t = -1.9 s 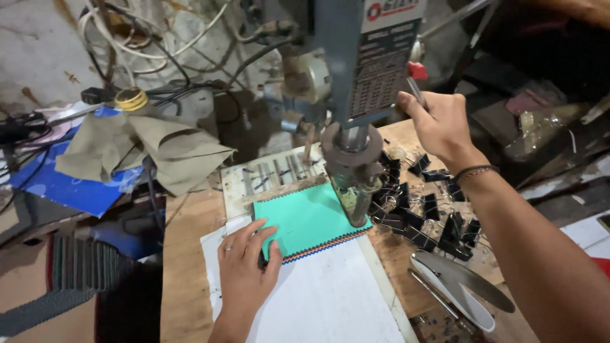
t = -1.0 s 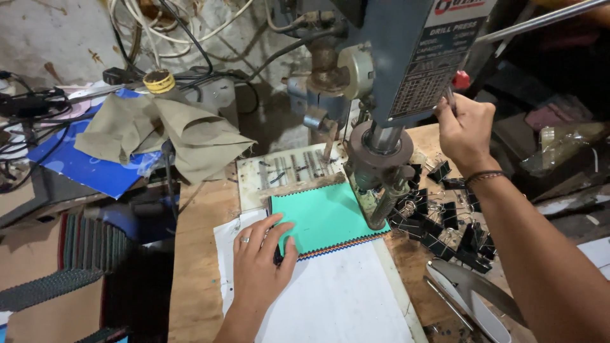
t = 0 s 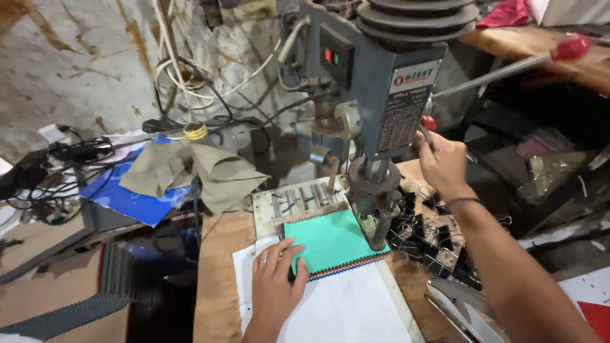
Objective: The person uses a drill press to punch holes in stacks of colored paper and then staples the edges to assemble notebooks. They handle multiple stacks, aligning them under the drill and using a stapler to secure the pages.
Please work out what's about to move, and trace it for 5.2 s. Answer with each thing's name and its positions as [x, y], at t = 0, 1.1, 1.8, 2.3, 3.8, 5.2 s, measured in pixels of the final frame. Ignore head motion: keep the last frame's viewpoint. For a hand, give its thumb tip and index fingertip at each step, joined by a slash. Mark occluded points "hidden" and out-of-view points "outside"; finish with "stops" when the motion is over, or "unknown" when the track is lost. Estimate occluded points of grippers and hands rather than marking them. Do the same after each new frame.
drill press feed handle with red knobs: [426, 131] [446, 165] stops
swatch stack with green and blue covers: [330, 243] [332, 243] [329, 273] outside outside outside
screwdriver with brown handle: hidden hidden outside outside outside [403, 316]
left hand: [301, 260]/[302, 250] [310, 282]/[307, 254] [305, 315]/[313, 308] outside/[294, 341] outside/[305, 303] outside/[294, 304]
right hand: [418, 134]/[424, 158] [504, 191]/[491, 185] outside outside outside/[341, 336] outside/[354, 325]

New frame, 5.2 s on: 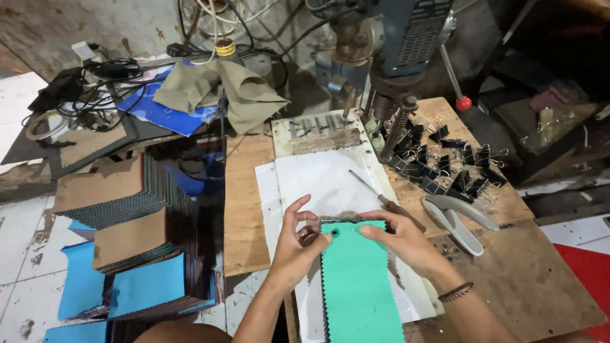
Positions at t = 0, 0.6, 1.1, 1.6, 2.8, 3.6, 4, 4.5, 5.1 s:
swatch stack with green and blue covers: [358, 284] [364, 284] [327, 264] [362, 282] [357, 269] [350, 244] [353, 245] [355, 247] [347, 249]
black binder clip: hidden hidden hidden hidden hidden [377, 319] [431, 330] [467, 262] [467, 262]
left hand: [327, 236]/[309, 198] [362, 257]/[339, 223] [350, 267]/[345, 240] [331, 287]/[298, 266] [388, 259]/[363, 225] [389, 254]/[373, 219] [376, 247]/[365, 217] [331, 264]/[310, 249] outside/[343, 335]
right hand: [361, 228]/[356, 217] [358, 224]/[357, 217] [333, 279]/[330, 243] [408, 238]/[388, 240] [409, 316]/[394, 311] [378, 312]/[367, 334] outside [411, 278]/[397, 254] [368, 309]/[357, 286]

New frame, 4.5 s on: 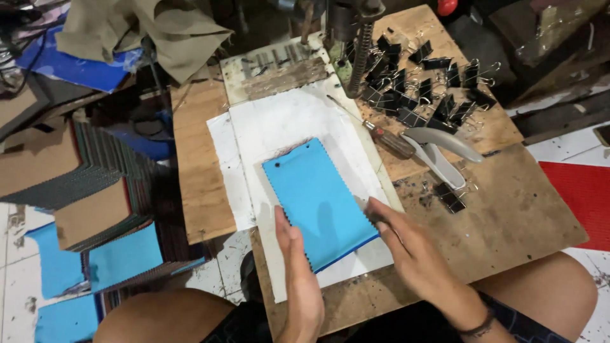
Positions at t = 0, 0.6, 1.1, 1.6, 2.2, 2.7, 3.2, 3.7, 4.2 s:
left hand: [290, 227]/[273, 208] [313, 306]/[313, 294] [341, 309]/[328, 271] [344, 307]/[327, 269] [298, 265]/[296, 240] [297, 272]/[289, 242] [283, 280]/[276, 249] [330, 282]/[302, 240] [310, 279]/[313, 259]
right hand: [385, 227]/[371, 202] [339, 266]/[324, 244] [341, 260]/[329, 239] [345, 252]/[332, 238] [344, 216]/[371, 233] [341, 220]/[367, 227] [334, 222]/[350, 205] [353, 231]/[361, 211] [364, 266]/[359, 240]

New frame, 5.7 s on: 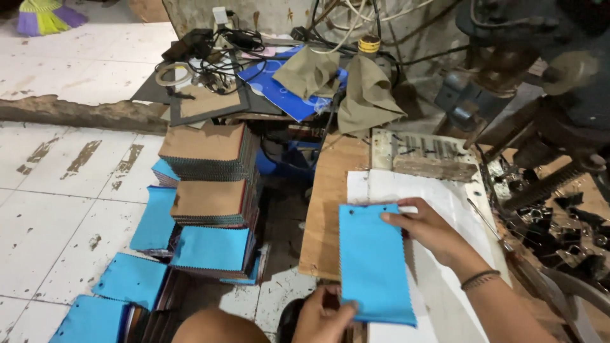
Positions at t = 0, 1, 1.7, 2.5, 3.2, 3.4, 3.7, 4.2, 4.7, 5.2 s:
swatch stack with green and blue covers: [375, 264] [354, 169] stops
swatch stack with tan cover: [208, 198] [208, 198] [208, 198] [228, 197] [240, 190] [284, 219] [390, 289] [447, 311] stops
left hand: [354, 295]/[345, 290] [295, 192]/[293, 193] [193, 244]/[187, 248] [197, 195]/[193, 198] [220, 203]/[221, 175] [249, 234]/[267, 191] [385, 248]/[386, 223] [449, 311]/[444, 282] outside outside
right hand: [384, 214]/[395, 206] [350, 138]/[364, 116] [245, 246]/[257, 229] [247, 200]/[261, 196] [250, 212]/[249, 202] [274, 265]/[275, 244] [406, 329]/[401, 288] outside/[467, 327] outside/[486, 332] outside

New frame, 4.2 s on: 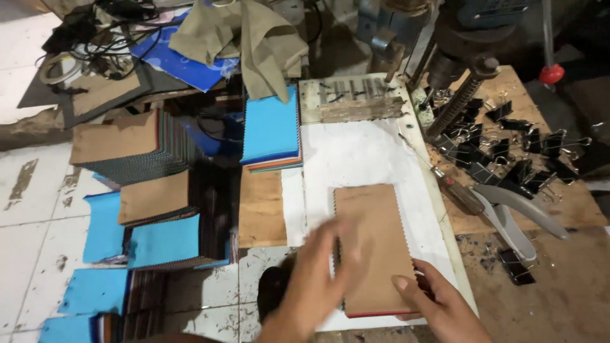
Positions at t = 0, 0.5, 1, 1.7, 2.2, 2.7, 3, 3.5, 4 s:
swatch stack with tan cover: [374, 248] [374, 247] [375, 245] [371, 246] [374, 249] [375, 249] [388, 254] [393, 251] [381, 238]
gray plier stapler: [513, 215] [513, 215] [513, 215] [513, 215] [513, 215] [513, 215] [513, 215] [483, 210] [367, 249]
left hand: [360, 250]/[355, 223] [367, 324]/[361, 295] [358, 320]/[355, 290] [356, 321]/[355, 291] [360, 325]/[363, 288] [367, 327]/[369, 299] [360, 286]/[358, 273] [332, 229]/[331, 224] [329, 233]/[329, 230]
right hand: [401, 277]/[395, 257] [407, 290]/[412, 258] [407, 325]/[401, 291] [391, 260]/[404, 267] [408, 280]/[419, 264] [426, 312]/[419, 297] [491, 265]/[484, 236] [475, 227]/[489, 199] [362, 259]/[356, 222]

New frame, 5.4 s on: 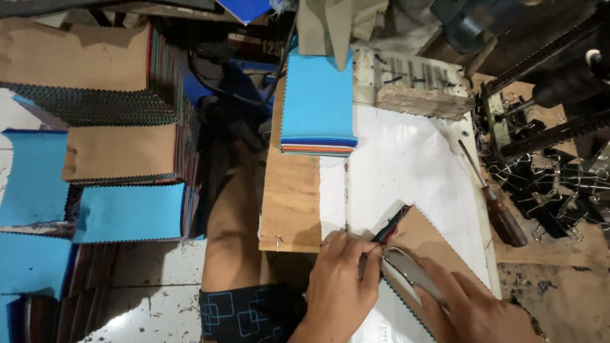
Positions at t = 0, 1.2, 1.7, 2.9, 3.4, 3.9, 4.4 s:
swatch stack with tan cover: [434, 267] [451, 280] [446, 276] [434, 262] [432, 259] [421, 248] [438, 260]
gray plier stapler: [417, 276] [424, 270] [432, 273] [416, 267] [414, 261] [408, 255] [402, 266]
left hand: [376, 252]/[373, 249] [373, 251]/[368, 255] [383, 249]/[379, 244] [374, 244]/[367, 251] [376, 243]/[369, 247] [374, 240]/[369, 245] [371, 241]/[365, 248]
right hand: [422, 294]/[420, 258] [437, 279]/[426, 245] [430, 286]/[415, 243] [413, 281]/[400, 237] [409, 270]/[396, 242] [411, 266]/[401, 245] [408, 286]/[402, 246]

